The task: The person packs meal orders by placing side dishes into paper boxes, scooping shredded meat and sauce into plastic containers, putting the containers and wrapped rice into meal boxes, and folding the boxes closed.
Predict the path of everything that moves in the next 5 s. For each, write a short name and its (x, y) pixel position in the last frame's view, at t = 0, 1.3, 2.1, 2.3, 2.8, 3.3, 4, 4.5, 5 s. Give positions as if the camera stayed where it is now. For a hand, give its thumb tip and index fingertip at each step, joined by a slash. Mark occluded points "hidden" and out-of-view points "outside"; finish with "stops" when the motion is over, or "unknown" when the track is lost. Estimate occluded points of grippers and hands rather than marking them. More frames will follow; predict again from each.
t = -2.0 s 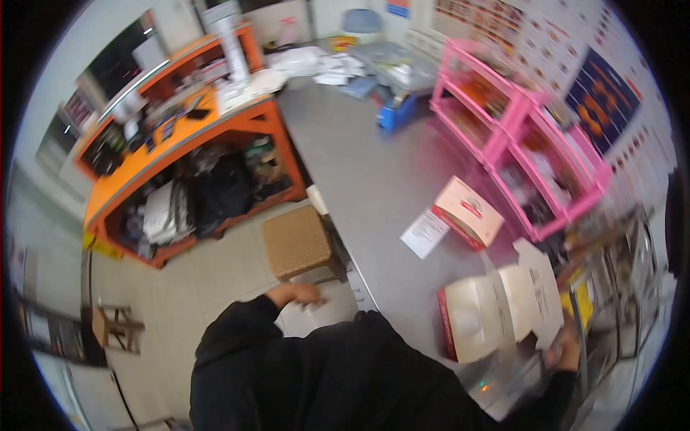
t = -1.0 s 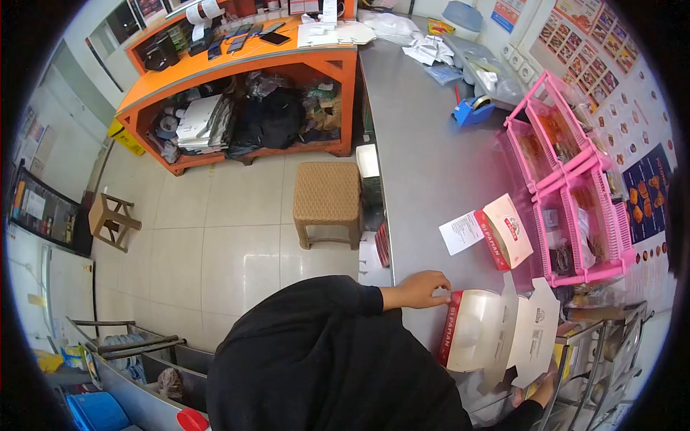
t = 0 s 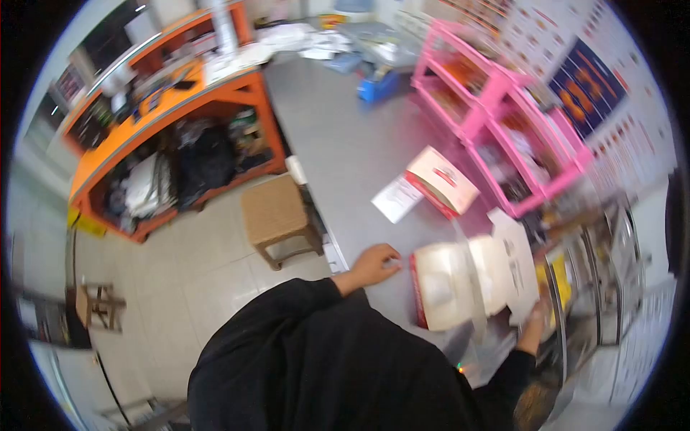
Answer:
small pink scoop: hidden (495, 335) (505, 327) (528, 338) hidden hidden hidden hidden hidden
red and cream paper meal box: (445, 286) (441, 295) (443, 294) (448, 292) (438, 303) stops
scrambled egg portion: hidden (493, 349) (431, 273) stops
left hand: (400, 267)/(397, 259) (412, 270)/(427, 257) (419, 260)/(429, 237) (447, 262)/(473, 247) (413, 295)/(438, 284) stops
right hand: (530, 299)/(537, 294) (493, 331)/(506, 326) (491, 324)/(521, 312) (517, 338)/(532, 326) (526, 301)/(530, 294) (531, 300)/(536, 298) (530, 299)/(535, 296) (531, 297)/(538, 295) (542, 298)/(538, 299)

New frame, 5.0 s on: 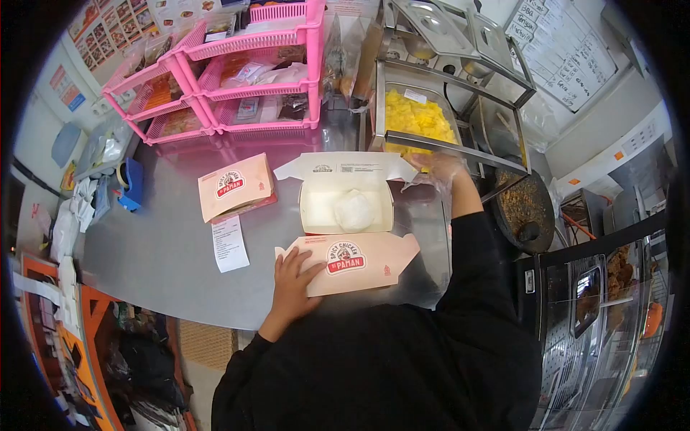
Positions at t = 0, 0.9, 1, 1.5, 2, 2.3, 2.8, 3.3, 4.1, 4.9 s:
small pink scoop: hidden (331, 187) (329, 193) (367, 186) (416, 160) stops
red and cream paper meal box: (347, 267) (342, 266) (342, 264) (343, 264) (345, 264) (343, 268) (344, 263) (339, 264) (362, 258) (345, 262)
white wrapped rice ball: (355, 209) (355, 209) (355, 209) (355, 209) (355, 209) (355, 209) (331, 211) stops
left hand: (320, 292)/(324, 265) (321, 293)/(321, 268) (321, 293)/(322, 268) (315, 290)/(318, 266) (292, 275)/(298, 257) (294, 275)/(293, 254) (297, 266)/(284, 248) (294, 261)/(269, 248) (284, 248)/(289, 249) (274, 265)/(269, 264)
right hand: (415, 154)/(415, 154) (334, 201)/(320, 180) (334, 201)/(323, 190) (367, 198)/(366, 187) (413, 176)/(425, 161) (403, 201)/(401, 188) (346, 220)/(347, 208) (358, 270)/(359, 253) (524, 124)/(524, 125) (511, 137)/(511, 139)

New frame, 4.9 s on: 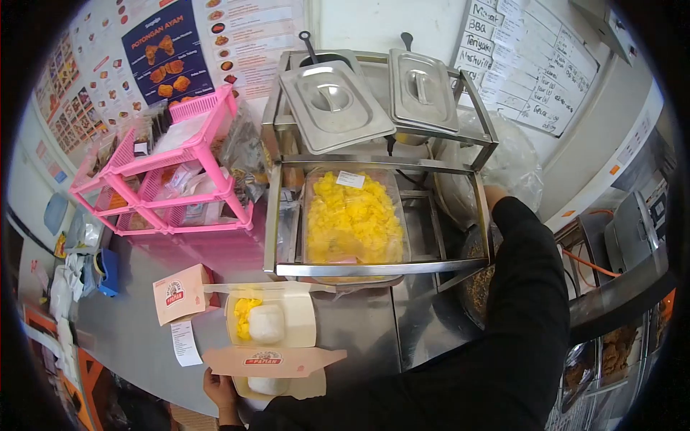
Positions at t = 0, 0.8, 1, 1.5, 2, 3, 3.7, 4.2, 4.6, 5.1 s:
green sauce packet: hidden (503, 165) (520, 168) (393, 365) (257, 405) (262, 359) stops
green sauce packet: hidden (513, 145) (531, 142) (476, 325) (561, 126) hidden (254, 338) stops
left hand: (221, 367)/(218, 365) (221, 368)/(220, 368) (197, 369)/(196, 366) outside/(230, 384) (242, 412)/(237, 402) (266, 383)/(263, 375) outside outside (586, 425)/(608, 398) (612, 355)/(627, 333)
right hand: (480, 198)/(481, 199) (517, 145)/(509, 147) (531, 148)/(526, 146) (449, 384)/(448, 332) (567, 133)/(576, 133) (247, 334)/(250, 318) outside outside outside outside

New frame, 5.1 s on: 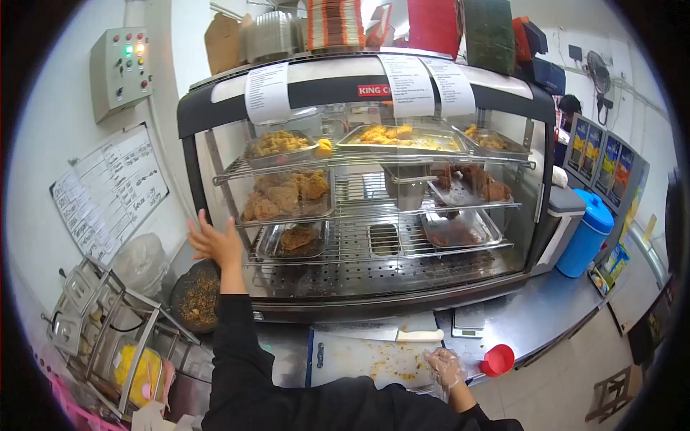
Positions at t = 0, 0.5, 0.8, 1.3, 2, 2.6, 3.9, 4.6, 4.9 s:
left hand: (230, 219)/(203, 211) (224, 239)/(207, 229) (329, 295)/(325, 286) (438, 351)/(428, 351) (481, 340)/(474, 320) (429, 339)/(425, 345) outside outside outside
right hand: (425, 356)/(431, 362) (433, 354)/(439, 361) (436, 350)/(439, 355) (504, 324)/(506, 327) (505, 333)/(493, 330) (479, 340)/(450, 351) outside outside/(356, 428) (324, 386)/(324, 384)

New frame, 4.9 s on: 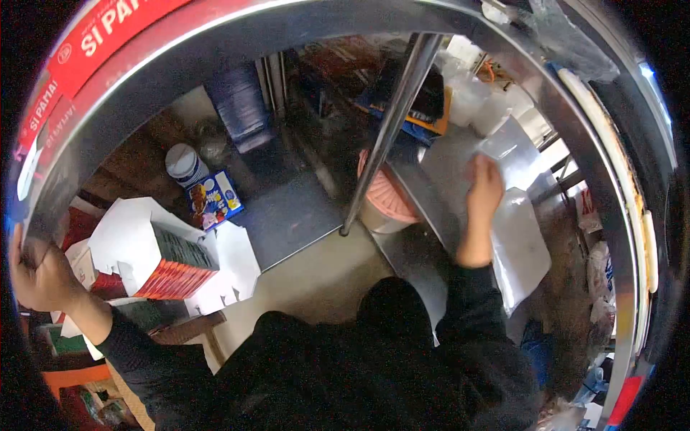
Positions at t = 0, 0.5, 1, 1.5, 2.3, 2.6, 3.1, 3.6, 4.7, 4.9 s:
clear plastic container: hidden (490, 113) (486, 112) (313, 312) (207, 370) (115, 231) (319, 24) outside stops
clear plastic container lid: hidden hidden hidden hidden (479, 90) (435, 230) (550, 57) (530, 41) stops
right hand: (479, 158)/(473, 160) (501, 100)/(510, 90) (495, 127)/(507, 110) (453, 109)/(460, 92) (477, 100)/(492, 100) (430, 244)/(449, 214) (561, 26)/(557, 26) unknown

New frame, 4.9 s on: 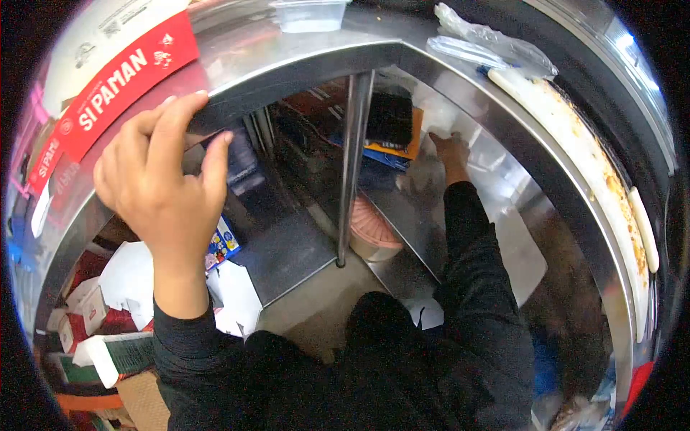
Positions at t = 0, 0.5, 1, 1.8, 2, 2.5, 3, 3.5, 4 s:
small clear sauce cup: hidden (446, 124) (379, 216) hidden hidden hidden hidden hidden hidden
small clear cup lid: hidden hidden (439, 137) (407, 258) (441, 29) outside hidden hidden hidden
left hand: (219, 134)/(201, 95) (240, 133)/(201, 91) (386, 236)/(381, 211) outside (222, 24)/(227, 21) (286, 32)/(276, 4) (548, 35)/outside unknown
right hand: (431, 137)/(451, 136) (431, 136)/(455, 125) (433, 146)/(446, 119) (413, 256)/(418, 235) outside/(441, 40) outside unknown

